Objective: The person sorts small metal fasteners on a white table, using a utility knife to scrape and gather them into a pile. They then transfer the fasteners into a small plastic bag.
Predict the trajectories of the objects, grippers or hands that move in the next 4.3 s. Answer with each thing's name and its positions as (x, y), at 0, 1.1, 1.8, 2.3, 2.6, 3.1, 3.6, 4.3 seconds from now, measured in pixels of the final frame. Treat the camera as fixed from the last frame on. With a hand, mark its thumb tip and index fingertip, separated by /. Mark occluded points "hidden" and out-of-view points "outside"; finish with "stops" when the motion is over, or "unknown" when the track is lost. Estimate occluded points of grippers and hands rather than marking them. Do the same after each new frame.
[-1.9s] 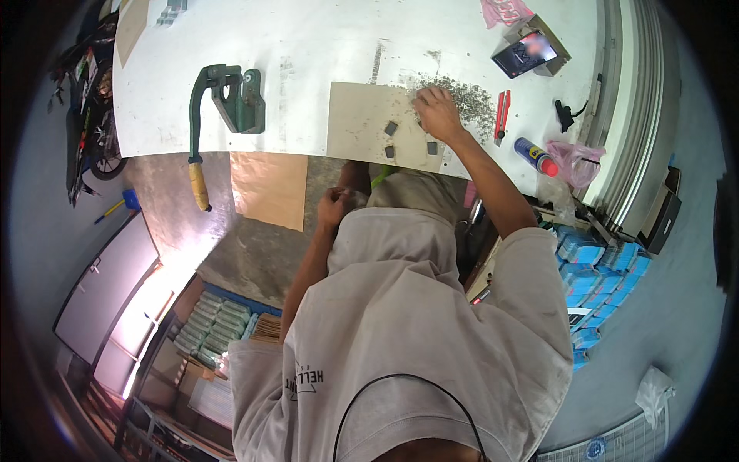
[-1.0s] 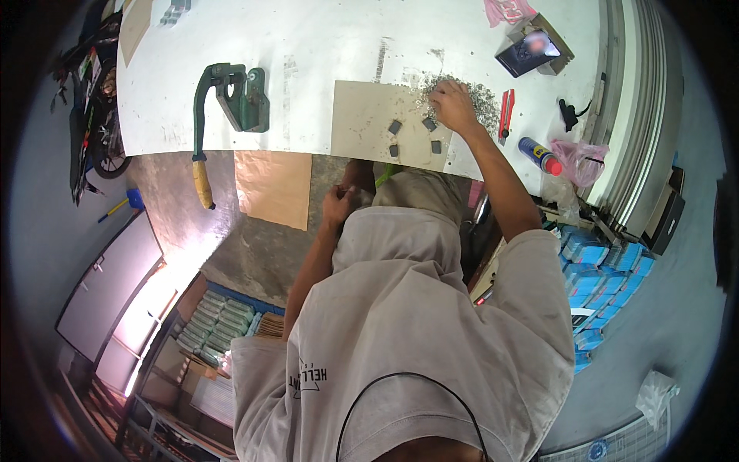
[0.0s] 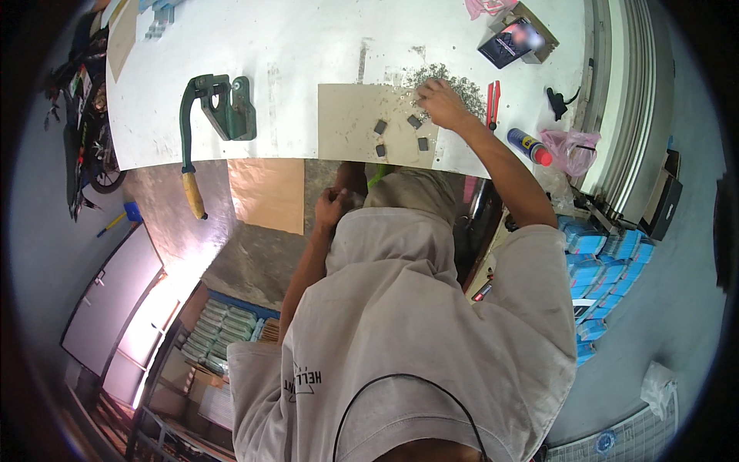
pile of small metal fasteners: (458, 89) (454, 90) (459, 93) (465, 93) (466, 91) (433, 78) (441, 73) (441, 73)
right hand: (433, 111)/(422, 106) (422, 110)/(415, 104) (418, 96)/(412, 89) (417, 80)/(415, 73) (424, 81)/(417, 72) (437, 104)/(435, 98) (440, 107)/(439, 103) (447, 104)/(446, 100)

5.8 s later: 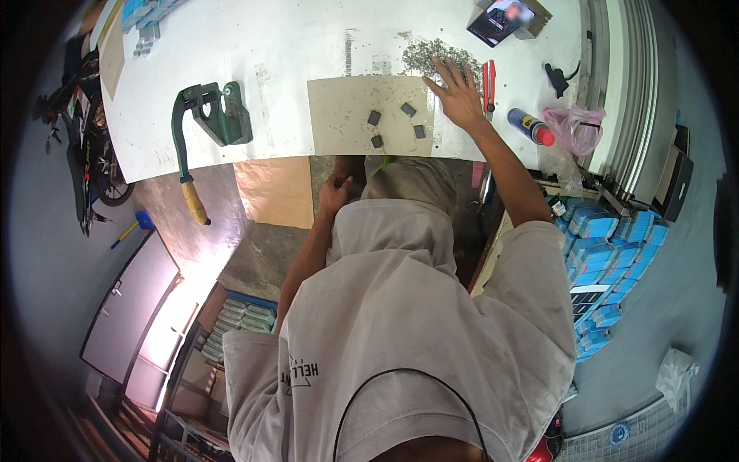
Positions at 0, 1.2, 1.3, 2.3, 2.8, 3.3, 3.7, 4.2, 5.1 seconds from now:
pile of small metal fasteners: (434, 57) (455, 64) stops
left hand: (351, 177)/(342, 178) (339, 172)/(330, 169) (335, 172)/(326, 169) (303, 170)/(294, 163) (294, 169)/(284, 160) (290, 134)/(289, 123) (309, 140)/(306, 128) (306, 147)/(303, 136) (308, 156)/(305, 146)
right hand: (451, 92)/(429, 76) (443, 163)/(438, 155) (443, 160)/(436, 151) (430, 142)/(431, 136) (434, 139)/(432, 126) (417, 126)/(419, 120) (423, 121)/(425, 116) (432, 124)/(430, 118) (439, 124)/(435, 122)

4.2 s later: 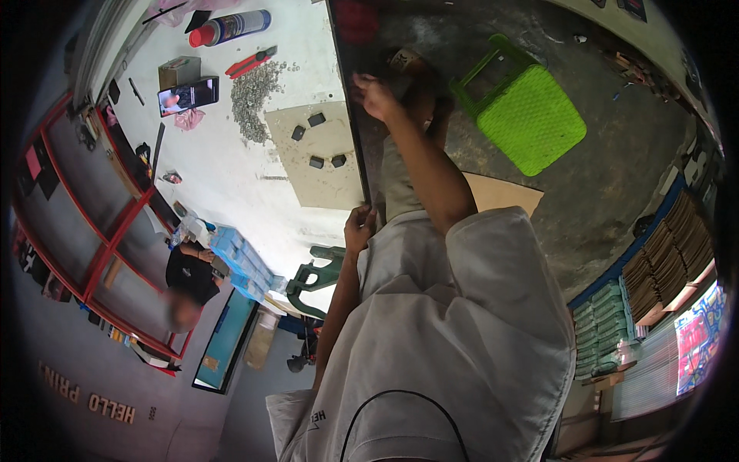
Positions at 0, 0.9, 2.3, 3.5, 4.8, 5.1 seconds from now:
red utility knife: (251, 62) (251, 62) (251, 62) (370, 129) (377, 130) (383, 148)
left hand: (374, 211)/(367, 208) (381, 212)/(376, 210) (394, 211)/(388, 208) (391, 212)/(385, 209) (397, 214)/(390, 210) (398, 212)/(392, 209)
right hand: (354, 74)/(349, 77) (347, 70)/(348, 73) (277, 61)/(282, 50) (367, 81)/(358, 104) (357, 66)/(358, 86) (358, 89)/(363, 100)

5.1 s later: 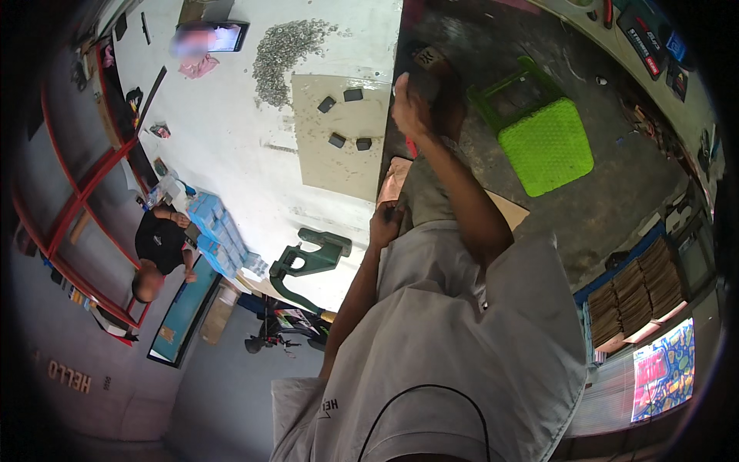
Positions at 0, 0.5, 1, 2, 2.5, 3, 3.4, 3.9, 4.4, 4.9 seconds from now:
red utility knife: (410, 141) (372, 191) (338, 205) (352, 197) (359, 196) (357, 195) (361, 199) (359, 197) (360, 183) (433, 87)
left hand: (402, 208)/(395, 203) (358, 189)/(382, 184) (342, 205)/(352, 208) (357, 201)/(367, 207) (362, 201)/(375, 207) (361, 200)/(373, 204) (365, 204)/(378, 209) (364, 201)/(378, 208) (361, 195)/(377, 198) (408, 172)/(405, 174)
right hand: (400, 75)/(394, 88) (351, 144)/(357, 143) (388, 80)/(396, 76) (391, 74)/(396, 77) (394, 70)/(400, 73) (413, 58)/(421, 50) (416, 11)/(434, 9) (424, 13)/(420, 26) (369, 101)/(385, 96) (411, 93)/(422, 91)

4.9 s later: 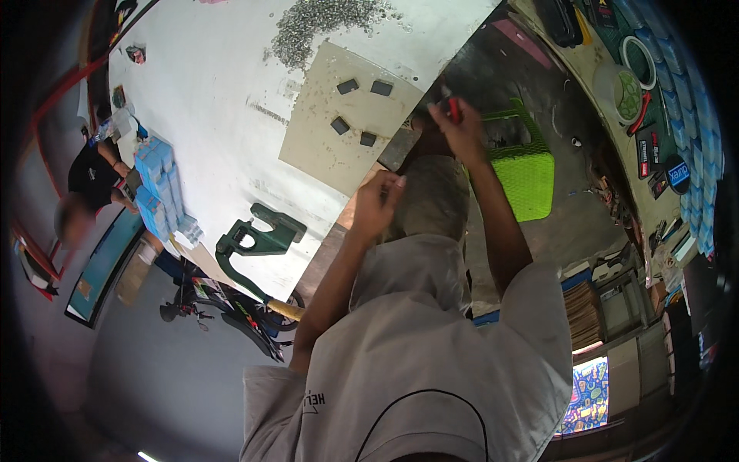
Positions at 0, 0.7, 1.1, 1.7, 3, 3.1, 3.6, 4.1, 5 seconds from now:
red utility knife: (454, 110) (432, 116) (449, 126) (511, 149) (528, 106) (525, 106) (444, 127) (421, 129) (448, 99)
cardboard sheet with four black blocks: (345, 119) (344, 119) (348, 120) (339, 128) (331, 136) (332, 135) (338, 127) (338, 127) (345, 121)
left hand: (400, 180)/(395, 180) (322, 175)/(333, 179) (323, 177)/(331, 177) (337, 165)/(342, 168) (335, 160)/(341, 155) (336, 161)/(343, 155) (331, 163)/(339, 156) (329, 163)/(333, 159) (323, 164)/(328, 160)
right hand: (432, 106)/(438, 107) (411, 103)/(423, 102) (429, 113)/(439, 112) (494, 134)/(499, 135) (508, 122)/(516, 119) (503, 117)/(511, 118) (421, 99)/(430, 101) (411, 99)/(418, 108) (431, 99)/(443, 93)

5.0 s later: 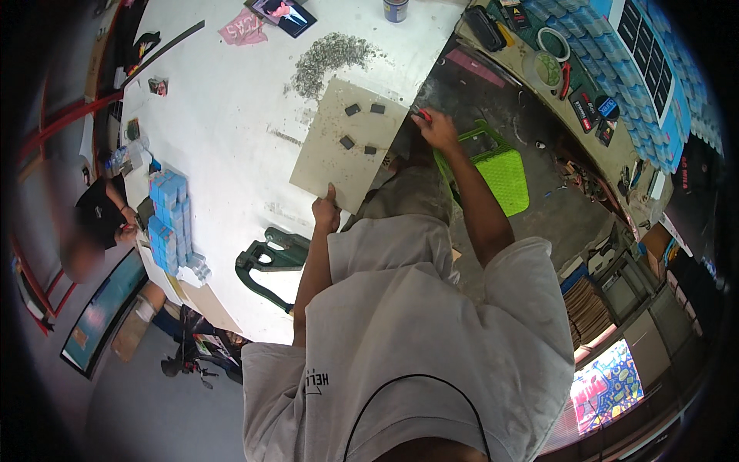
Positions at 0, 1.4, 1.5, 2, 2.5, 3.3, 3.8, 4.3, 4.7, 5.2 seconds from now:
red utility knife: (425, 117) (409, 142) (402, 153) (407, 144) (405, 141) (413, 131) (407, 125) (448, 158) (446, 167) (407, 139)
cardboard sheet with four black blocks: (348, 144) (348, 145) (346, 145) (346, 144) (347, 143) (350, 149) (346, 147) (371, 161) (365, 169) (317, 159)
left hand: (330, 184)/(333, 184) (328, 185)/(331, 184) (328, 184)/(331, 184) (327, 184)/(330, 184) (327, 184)/(329, 183) (330, 189)/(333, 187) (326, 189)/(328, 184) (349, 199)/(351, 193) (341, 206)/(346, 198) (297, 204)/(300, 195)
right hand: (413, 117)/(421, 113) (403, 122)/(403, 124) (396, 130)/(396, 133) (396, 122)/(400, 129) (392, 119)/(398, 128) (392, 112)/(404, 118) (389, 106)/(401, 111) (432, 140)/(443, 142) (429, 150)/(441, 149) (387, 120)/(392, 116)

